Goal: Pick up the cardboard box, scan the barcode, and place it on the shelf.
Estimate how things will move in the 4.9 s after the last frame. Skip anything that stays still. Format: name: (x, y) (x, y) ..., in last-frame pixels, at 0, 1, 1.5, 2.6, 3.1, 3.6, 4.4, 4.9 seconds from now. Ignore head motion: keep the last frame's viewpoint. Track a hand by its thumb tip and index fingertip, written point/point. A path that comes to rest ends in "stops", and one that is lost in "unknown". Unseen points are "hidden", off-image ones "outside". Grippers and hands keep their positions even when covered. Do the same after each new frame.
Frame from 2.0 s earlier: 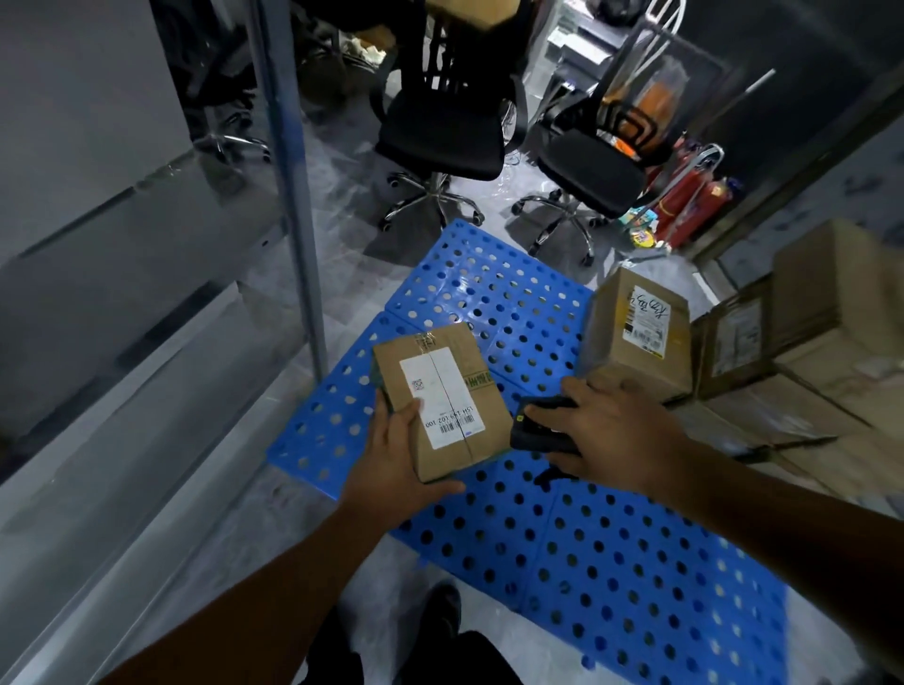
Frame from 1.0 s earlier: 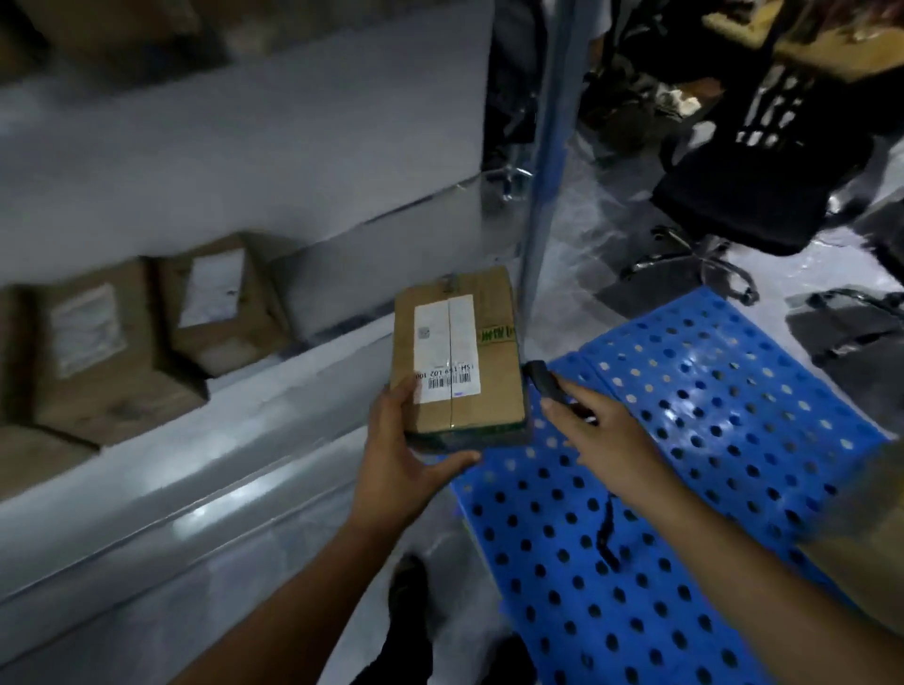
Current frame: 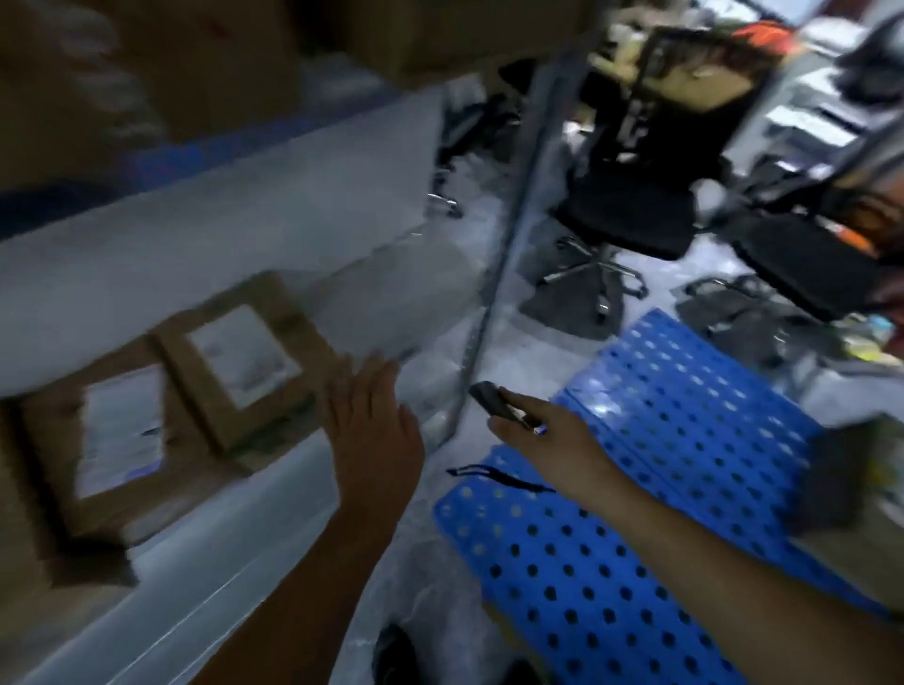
black handheld barcode scanner: (503, 405) outside (893, 662) (677, 428) (474, 330) (552, 328) outside outside
cardboard box with yellow tape: (855, 501) (877, 530) (766, 565) (564, 389) (373, 305) stops
left hand: (399, 410)/(389, 367) (835, 591)/(864, 527) (756, 664)/(712, 523) (588, 493)/(512, 387) (418, 348)/(331, 319) (447, 345)/(383, 297) outside outside
right hand: (492, 415)/(495, 384) outside (888, 682)/(871, 597) (672, 440)/(654, 401) (464, 321)/(457, 325) (551, 335)/(547, 317) outside outside

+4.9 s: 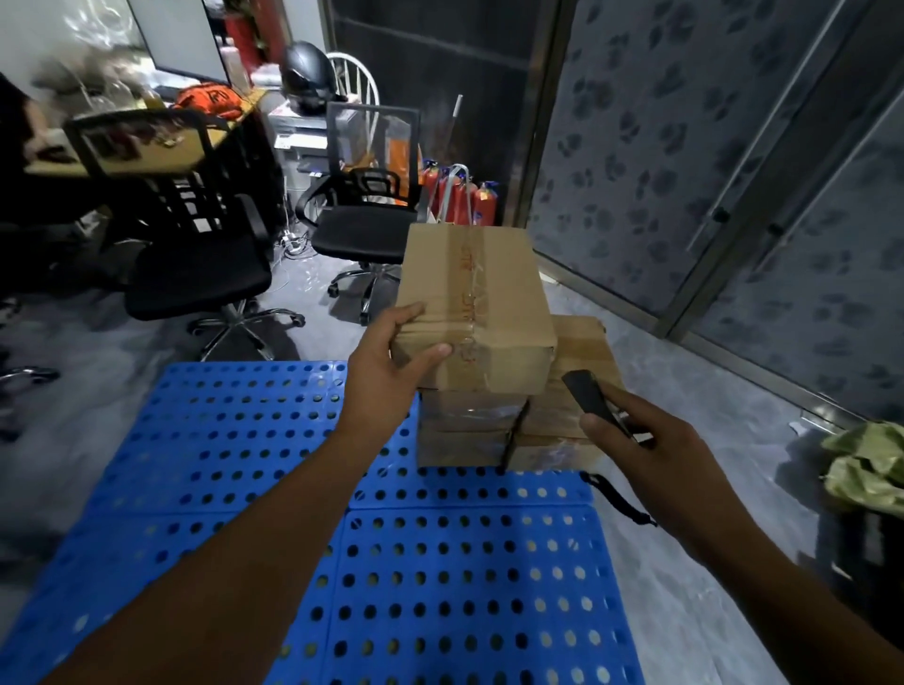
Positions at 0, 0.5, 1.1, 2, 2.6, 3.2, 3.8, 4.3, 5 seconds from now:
black handheld barcode scanner: (596, 403) (381, 530) (315, 531) (153, 563) (203, 519) (214, 518) (238, 499) (217, 485) (195, 518)
cardboard box with red-printed clear tape: (473, 304) (232, 520) (211, 521) (111, 537) (137, 530) (143, 550) (147, 563) (134, 568) outside
left hand: (446, 346)/(426, 308) (191, 605)/(165, 567) (204, 622)/(156, 540) (78, 671)/(18, 578) (134, 629)/(85, 568) (154, 647)/(96, 597) (173, 656)/(109, 613) (169, 657)/(110, 607) (23, 658)/outside
right hand: (588, 415)/(591, 374) (361, 551)/(378, 497) (293, 544)/(325, 509) (135, 588)/(161, 523) (203, 551)/(186, 498) (215, 546)/(191, 509) (245, 525)/(216, 490) (229, 507)/(189, 478) (185, 534)/(185, 514)

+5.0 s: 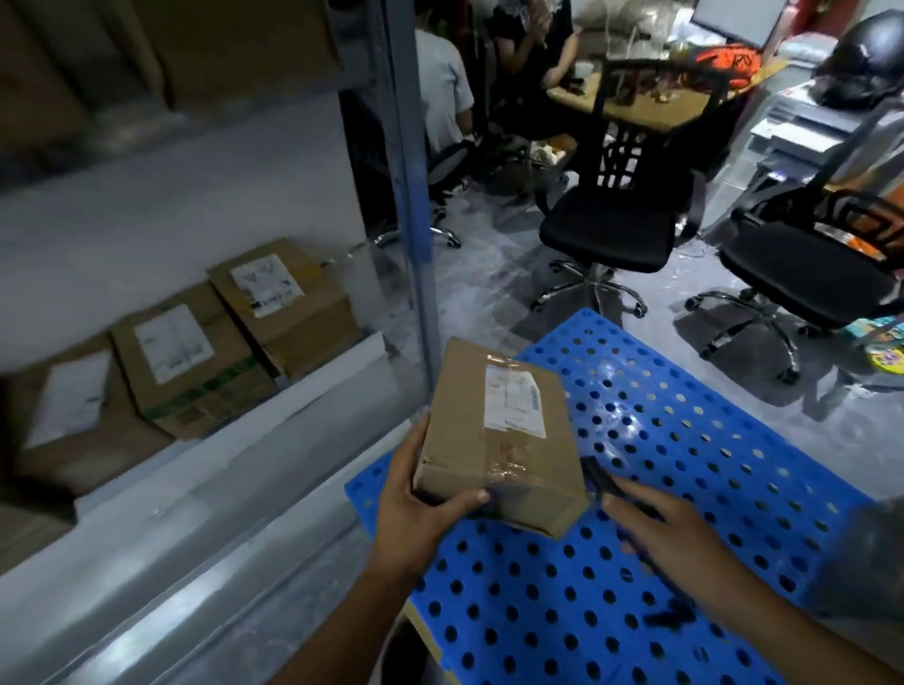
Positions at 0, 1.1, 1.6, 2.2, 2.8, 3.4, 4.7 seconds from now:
black handheld barcode scanner: (610, 489) (431, 304) (451, 308) (446, 287) (555, 344) outside (723, 651)
cardboard box with red-printed clear tape: (501, 435) (388, 271) (384, 268) (376, 256) (371, 248) stops
narrow cardboard box with white label: outside outside outside outside outside outside (604, 502)
left hand: (490, 498)/(431, 420) (366, 226)/(325, 194) (395, 269)/(358, 228) (404, 285)/(375, 247) (456, 286)/(412, 241) outside (622, 620)/(624, 520)
right hand: (602, 498)/(598, 474) (401, 310)/(414, 320) (442, 312)/(447, 309) (438, 291)/(440, 276) (543, 355)/(545, 325) outside (700, 651)/(727, 622)

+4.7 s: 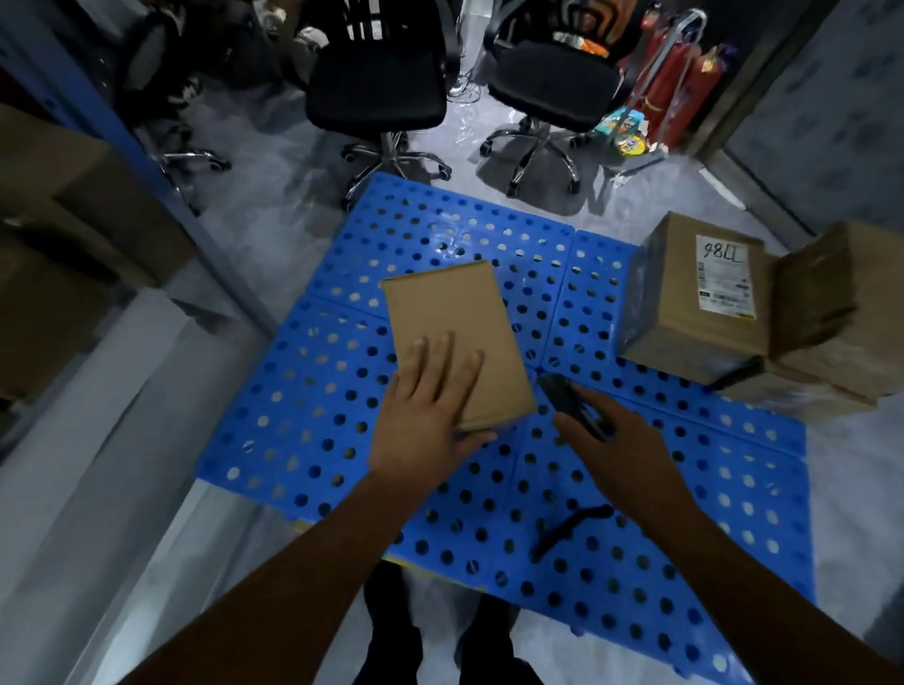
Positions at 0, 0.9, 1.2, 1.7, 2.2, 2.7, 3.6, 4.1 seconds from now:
black handheld barcode scanner: (572, 404) (488, 387) (451, 384) (432, 371) (380, 330) (436, 314) (648, 296) (506, 378)
narrow cardboard box with white label: (458, 346) (347, 335) (312, 339) (326, 333) (280, 329) (325, 340) (437, 413) (421, 462)
left hand: (497, 428)/(471, 349) (353, 422)/(314, 352) (372, 433)/(329, 342) (325, 429)/(285, 371) (337, 418)/(268, 345) (375, 418)/(323, 344) (468, 464)/(397, 410) (468, 501)/(390, 457)
right hand: (557, 413)/(570, 382) (469, 403)/(485, 356) (437, 399)/(448, 354) (419, 388)/(427, 335) (381, 357)/(362, 313) (439, 336)/(403, 291) (675, 336)/(573, 273) (512, 399)/(477, 355)

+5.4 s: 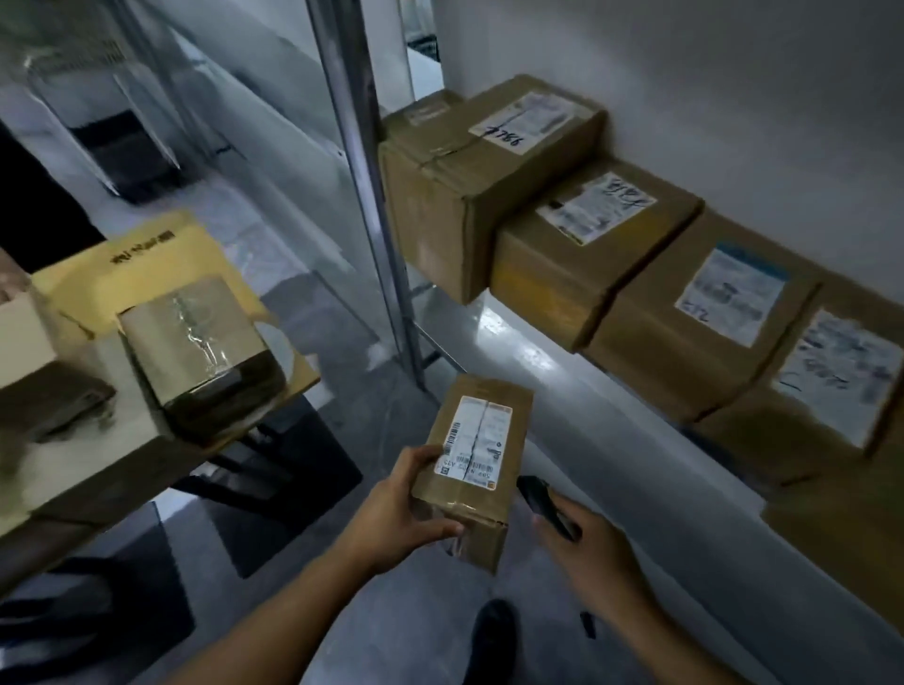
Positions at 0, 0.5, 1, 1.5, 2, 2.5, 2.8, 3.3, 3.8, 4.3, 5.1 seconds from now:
black handheld barcode scanner: (547, 507) (477, 349) (464, 340) (477, 365) (687, 678) hidden hidden hidden hidden hidden hidden
narrow cardboard box with white label: (475, 463) (429, 335) (429, 296) (428, 295) (431, 312) stops
left hand: (466, 531)/(444, 449) (423, 320)/(412, 296) (417, 312)/(418, 295) (452, 326)/(420, 289) (564, 512)/(567, 467) unknown
right hand: (531, 515)/(531, 489) (470, 350)/(471, 339) (459, 342)/(462, 335) (469, 365)/(470, 361) (664, 678)/(683, 653) unknown

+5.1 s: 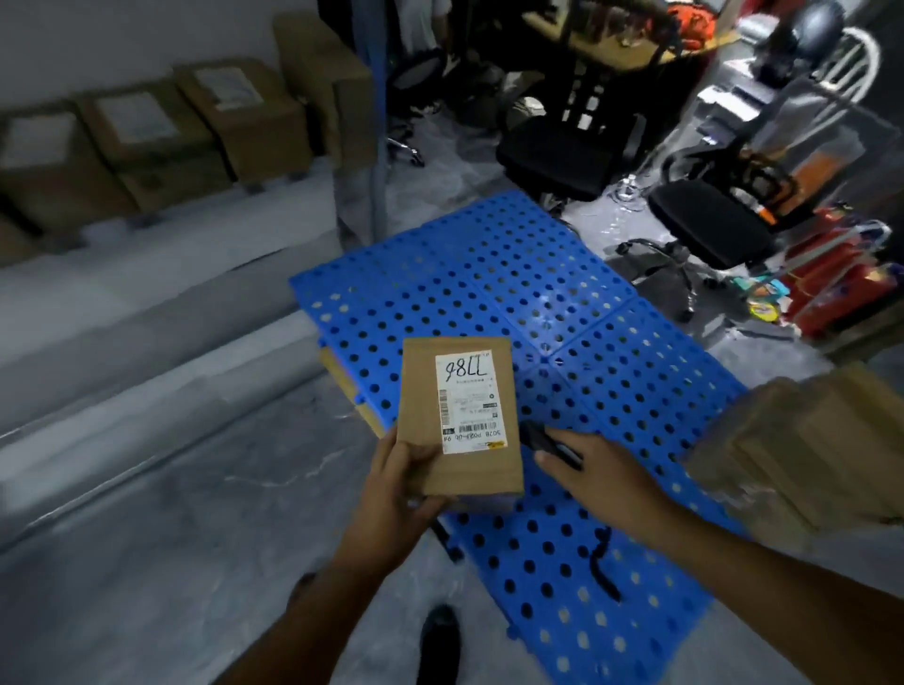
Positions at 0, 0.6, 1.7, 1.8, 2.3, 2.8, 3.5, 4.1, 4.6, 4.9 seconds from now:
black handheld barcode scanner: (551, 446) outside outside outside outside outside outside outside outside outside
cardboard box marked 7786: (459, 418) outside outside outside outside outside hidden hidden hidden hidden
left hand: (451, 499)/(441, 450) outside outside outside outside outside outside (473, 584)/(513, 505) (749, 485)/(757, 411) (845, 487)/(903, 409)
right hand: (535, 452)/(534, 427) outside outside outside outside outside outside/(12, 508) outside/(675, 679) (888, 604)/outside outside

